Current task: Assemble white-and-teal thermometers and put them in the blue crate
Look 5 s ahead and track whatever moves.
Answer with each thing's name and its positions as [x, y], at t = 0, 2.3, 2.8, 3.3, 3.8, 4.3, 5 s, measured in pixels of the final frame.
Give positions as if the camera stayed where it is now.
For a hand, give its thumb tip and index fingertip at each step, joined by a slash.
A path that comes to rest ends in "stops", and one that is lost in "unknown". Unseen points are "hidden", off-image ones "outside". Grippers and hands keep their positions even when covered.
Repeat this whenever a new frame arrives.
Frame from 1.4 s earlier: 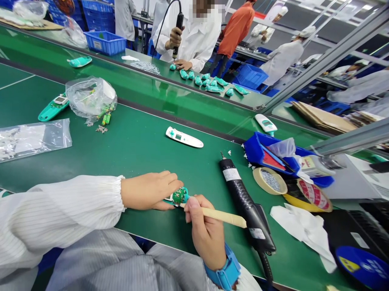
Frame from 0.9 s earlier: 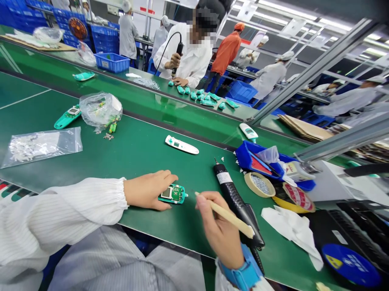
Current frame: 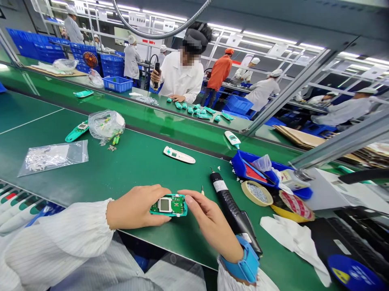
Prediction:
teal thermometer body with circuit board: [168, 205] outside hidden [229, 219] [190, 146] [191, 150] [203, 181]
white thermometer front cover: [179, 155] outside outside [331, 265] [200, 144] [198, 147] [206, 182]
left hand: [168, 219]/[173, 200] outside unknown
right hand: [186, 197]/[177, 194] outside outside [321, 234]/[270, 208] [195, 151]/[192, 150] [190, 153]/[189, 153] [227, 153]/[210, 157]

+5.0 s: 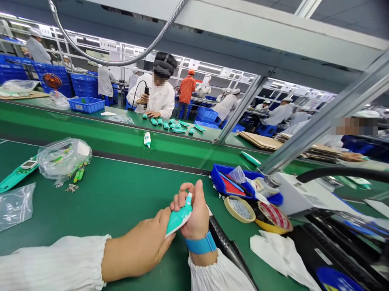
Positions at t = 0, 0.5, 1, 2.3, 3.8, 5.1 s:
teal thermometer body with circuit board: [179, 217] [168, 208] [163, 202] [161, 208] [162, 213] [165, 205]
white thermometer front cover: [181, 224] [170, 211] [166, 205] [164, 214] [160, 214] [164, 206]
left hand: [176, 233]/[180, 211] [176, 223]/[174, 215] [170, 214]/[170, 201] [169, 202]/[170, 211] [157, 190]/[167, 228] [175, 210]/[171, 194]
right hand: [199, 178]/[183, 186] [186, 178]/[175, 179] [169, 185]/[165, 183] [172, 184]/[164, 186] [177, 187]/[165, 180] [170, 186]/[164, 182]

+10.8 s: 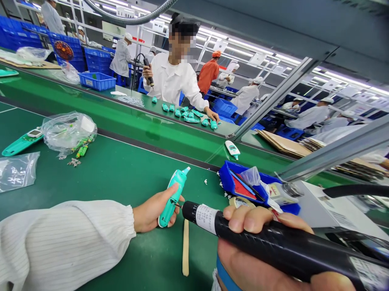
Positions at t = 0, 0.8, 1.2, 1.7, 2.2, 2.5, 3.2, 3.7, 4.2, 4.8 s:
teal thermometer body with circuit board: [173, 196] [173, 197] [170, 197] [169, 197] [163, 186] [163, 187] [166, 193] [172, 195] stops
black electric screwdriver: [280, 242] [267, 240] [263, 237] [268, 237] [276, 241] [270, 236] [287, 244] [289, 235] [288, 238] [290, 242]
left hand: [177, 180]/[182, 200] [177, 180]/[182, 201] [176, 180]/[179, 200] [175, 180]/[176, 201] [178, 187]/[173, 190] [175, 194]/[173, 188] [181, 202]/[178, 196] [187, 206]/[184, 202] stops
right hand: outside/[283, 220] [317, 282]/[255, 216] [291, 259]/[254, 195] [288, 254]/[237, 210] [282, 242]/[253, 210] [267, 229]/[246, 206] [356, 277]/[286, 222] [335, 238]/[284, 214] [346, 254]/[288, 219] [350, 268]/[284, 221]

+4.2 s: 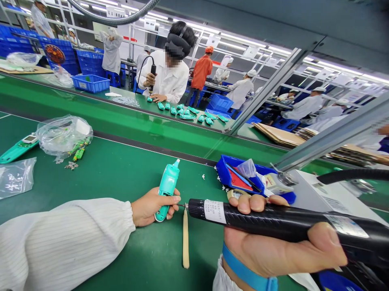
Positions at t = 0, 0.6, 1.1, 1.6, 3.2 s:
teal thermometer body with circuit board: [167, 191] [167, 192] [168, 192] [161, 184] [161, 184]
black electric screwdriver: [277, 221] [277, 225] [276, 223] [264, 231] [248, 240]
left hand: [182, 197]/[178, 194] [183, 198]/[179, 197] [184, 200]/[179, 199] [174, 186]/[170, 187] [172, 188]/[169, 188]
right hand: [327, 231]/[277, 204] [329, 243]/[272, 206] [322, 231]/[271, 202] [308, 243]/[259, 204] [266, 271]/[222, 213]

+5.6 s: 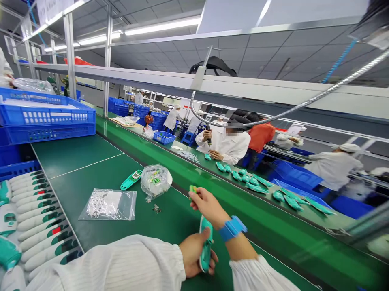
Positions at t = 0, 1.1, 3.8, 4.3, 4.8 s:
teal thermometer body with circuit board: hidden [220, 246] outside hidden hidden
green-and-yellow batteries: [193, 189] [245, 274] hidden hidden hidden
white-and-teal thermometer: hidden hidden outside outside [108, 276]
right hand: [189, 193]/[188, 199] [228, 264]/[226, 269] unknown

